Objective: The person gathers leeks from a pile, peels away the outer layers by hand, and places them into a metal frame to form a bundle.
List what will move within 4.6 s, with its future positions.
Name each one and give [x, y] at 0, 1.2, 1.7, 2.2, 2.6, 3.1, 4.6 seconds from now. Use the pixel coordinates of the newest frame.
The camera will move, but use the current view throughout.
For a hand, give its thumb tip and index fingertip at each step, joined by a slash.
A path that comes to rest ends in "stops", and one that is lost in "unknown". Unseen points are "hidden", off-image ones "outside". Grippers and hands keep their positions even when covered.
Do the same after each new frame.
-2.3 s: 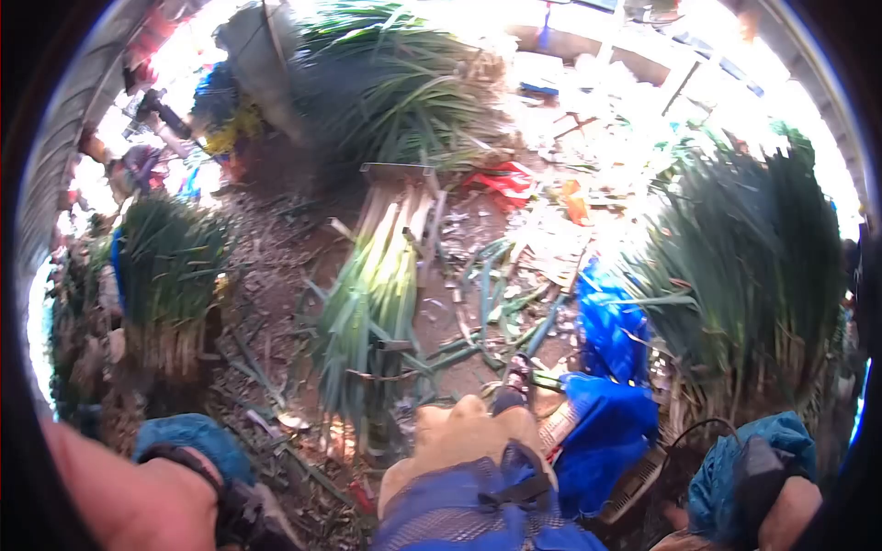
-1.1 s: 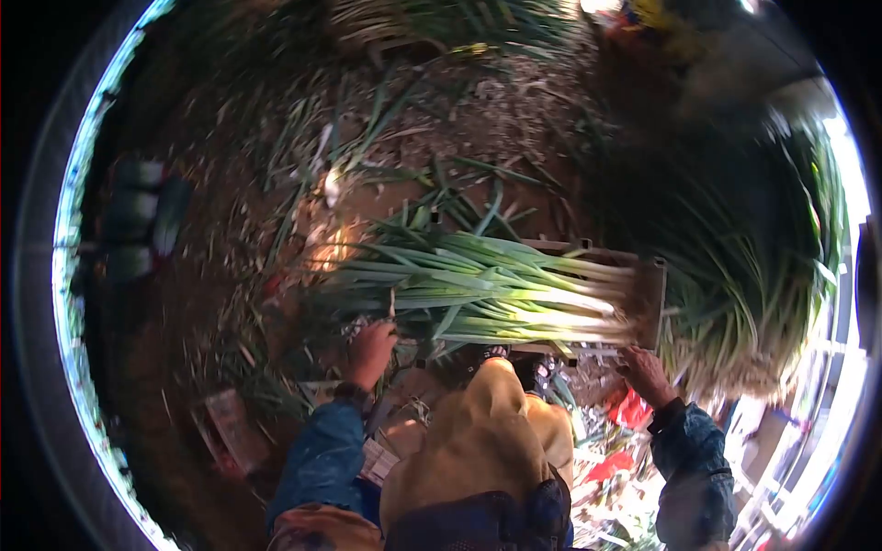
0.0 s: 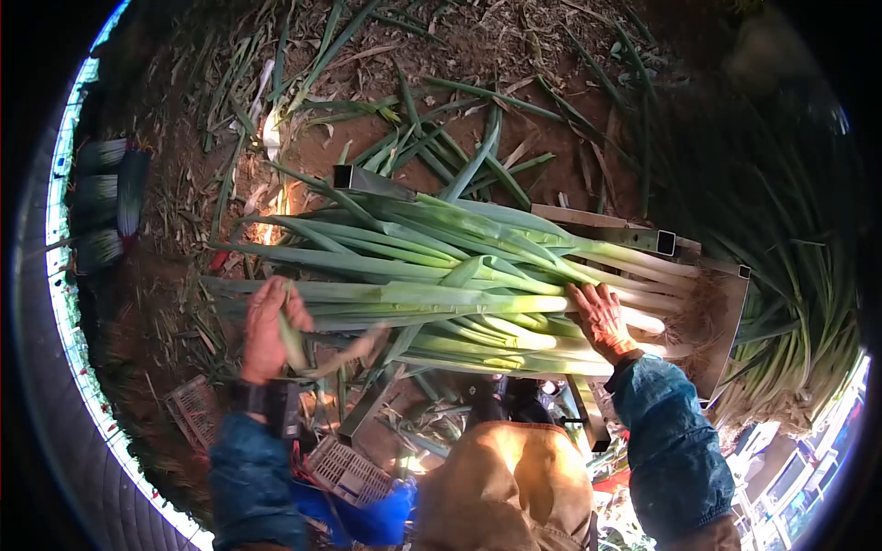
long leek: [503, 302] [586, 307] [598, 346] [592, 305] [572, 295] [594, 282] hidden
left hand: [294, 292]/[299, 307] [555, 318]/[571, 287] [564, 342]/[580, 326] [560, 319]/[572, 293] [555, 307]/[546, 284] [565, 253]/[570, 234] [549, 332]/[560, 312]
right hand: [572, 317]/[570, 286] [604, 325]/[605, 299] [624, 362]/[627, 339] [650, 322]/[650, 298] [620, 312]/[623, 295] [646, 271]/[654, 252] [641, 347]/[644, 327]

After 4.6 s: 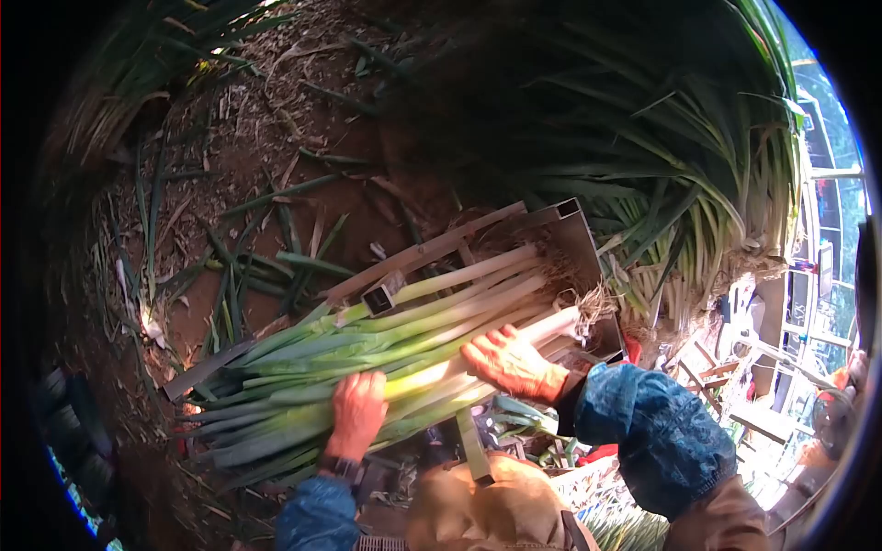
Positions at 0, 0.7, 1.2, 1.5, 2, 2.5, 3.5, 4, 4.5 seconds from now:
long leek: [420, 377] [405, 293] [407, 293] [365, 309] [365, 309] [365, 309] hidden hidden hidden
long leek: hidden hidden hidden hidden [359, 399] [380, 372] [405, 293] [408, 288] hidden
left hand: [384, 403]/[379, 385] [363, 315]/[353, 300] [364, 331]/[351, 293] [358, 443]/[328, 406] [294, 424]/[294, 397] [254, 453]/[248, 430] [353, 319]/[349, 305] [359, 314]/[349, 305] [357, 395]/[343, 360]
right hand: [479, 369]/[468, 350] [465, 277]/[450, 265] [457, 277]/[448, 260] [461, 370]/[443, 329] [485, 377]/[460, 354] [473, 349]/[464, 335] [480, 267]/[463, 251] [476, 267]/[469, 252] [483, 284]/[476, 253]

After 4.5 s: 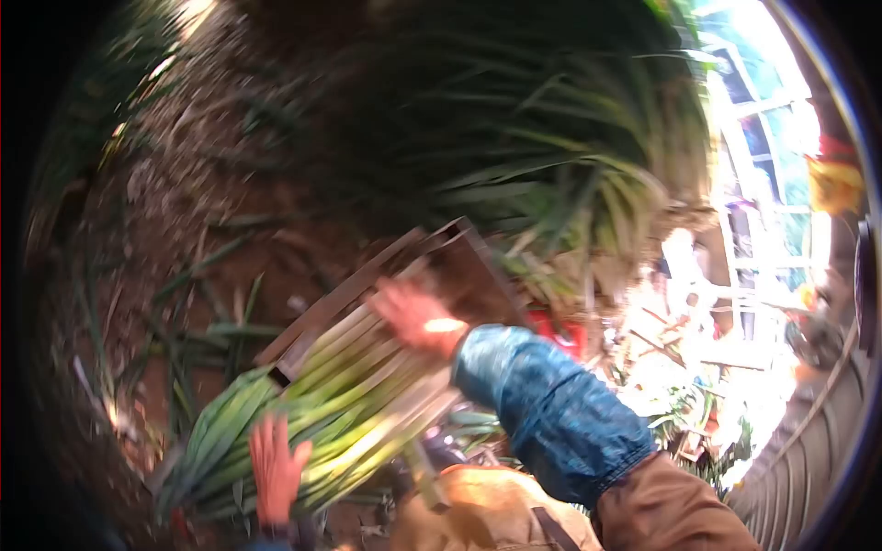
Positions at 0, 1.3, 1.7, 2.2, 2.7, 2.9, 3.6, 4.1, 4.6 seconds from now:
small bunch of leeks: hidden hidden [676, 148] [696, 149] [674, 148] [680, 157] [682, 188] [665, 209] [704, 215]

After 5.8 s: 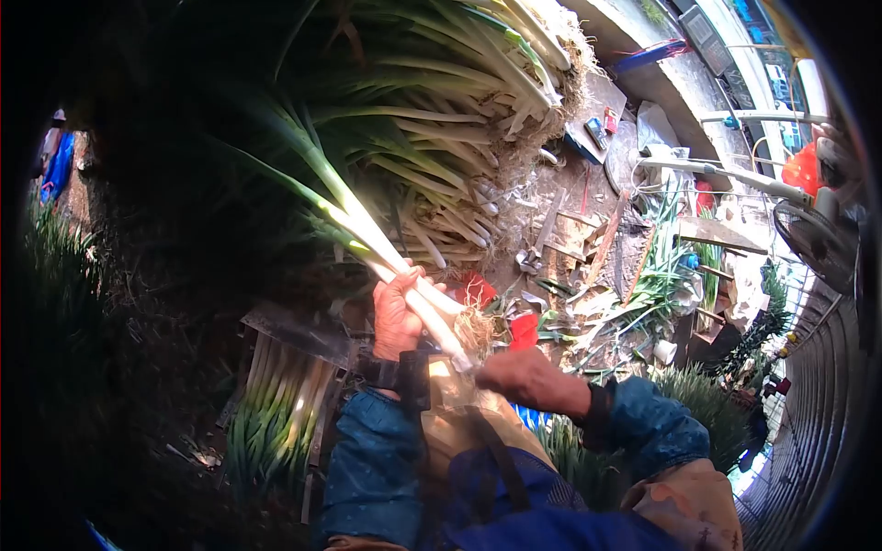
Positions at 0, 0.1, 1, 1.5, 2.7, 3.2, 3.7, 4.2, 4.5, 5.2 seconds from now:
small bunch of leeks: [365, 237] [363, 236] [358, 235] [345, 229] [245, 537] [254, 403] stops
strip of leek skin: hidden hidden hidden hidden [217, 446] [253, 351] [254, 344] [264, 329] hidden hidden
left hand: [414, 271]/[409, 260] [414, 270]/[408, 260] [412, 275]/[405, 264] [424, 313]/[433, 307] outside [258, 418]/[245, 414] [259, 414]/[245, 414] [266, 409]/[254, 409] [263, 412]/[251, 412] [256, 402]/[242, 399]
right hand: [490, 386]/[488, 379] [506, 417]/[507, 405] [479, 412]/[475, 406] [428, 359]/[423, 309] [250, 492]/[233, 497] [284, 355]/[269, 354] [258, 355]/[245, 346] [248, 320]/[246, 315] [277, 323]/[243, 313] [259, 363]/[245, 361]

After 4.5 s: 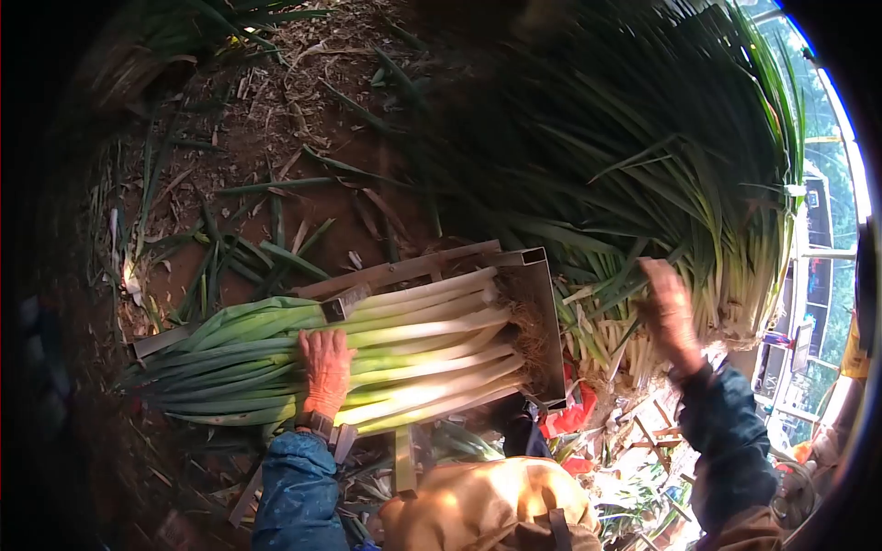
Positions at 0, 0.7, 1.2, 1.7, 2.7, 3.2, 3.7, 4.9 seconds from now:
small bunch of leeks: hidden hidden [704, 234] [704, 263] [697, 334] [732, 332] [723, 331] [705, 332]
left hand: [351, 352]/[341, 337] [340, 328]/[323, 304] unknown
right hand: [636, 311]/[639, 266] [446, 302]/[434, 281] unknown

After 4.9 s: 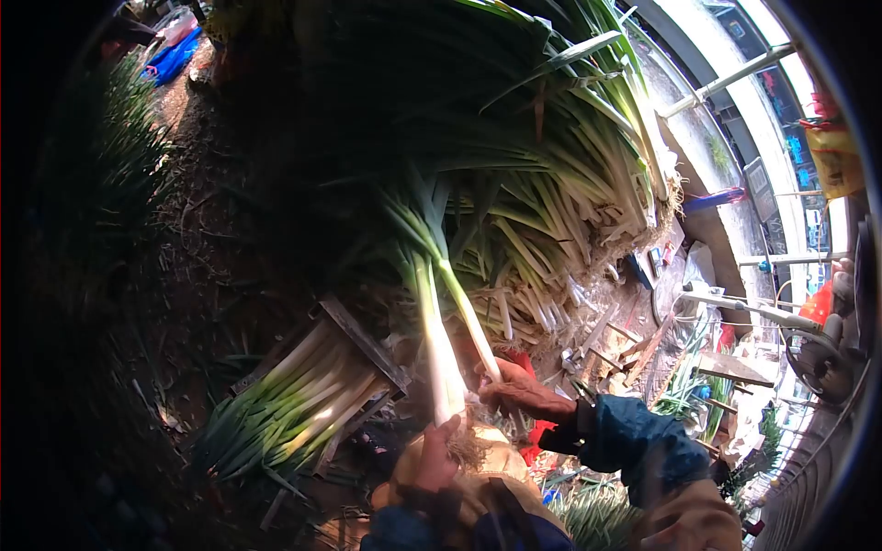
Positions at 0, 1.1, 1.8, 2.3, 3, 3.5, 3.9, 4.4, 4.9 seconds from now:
small bunch of leeks: [441, 310] [459, 310] [478, 381] [280, 441] [263, 401] [274, 392] [273, 390] [253, 397] [265, 387]
left hand: [456, 419]/[462, 413] [472, 430]/[450, 407] [466, 407]/[491, 395] [201, 511]/[195, 474] [272, 423]/[243, 407] [278, 414]/[262, 393] [273, 406]/[271, 400] [253, 412]/[240, 401] [261, 401]/[254, 398]
right hand: [486, 380]/[482, 362] [491, 401]/[481, 389] [525, 529]/[541, 473] [384, 502]/[350, 468] [318, 361]/[300, 353] [330, 372]/[308, 355] [303, 392]/[293, 372] [291, 368]/[283, 360] [307, 353]/[293, 346]

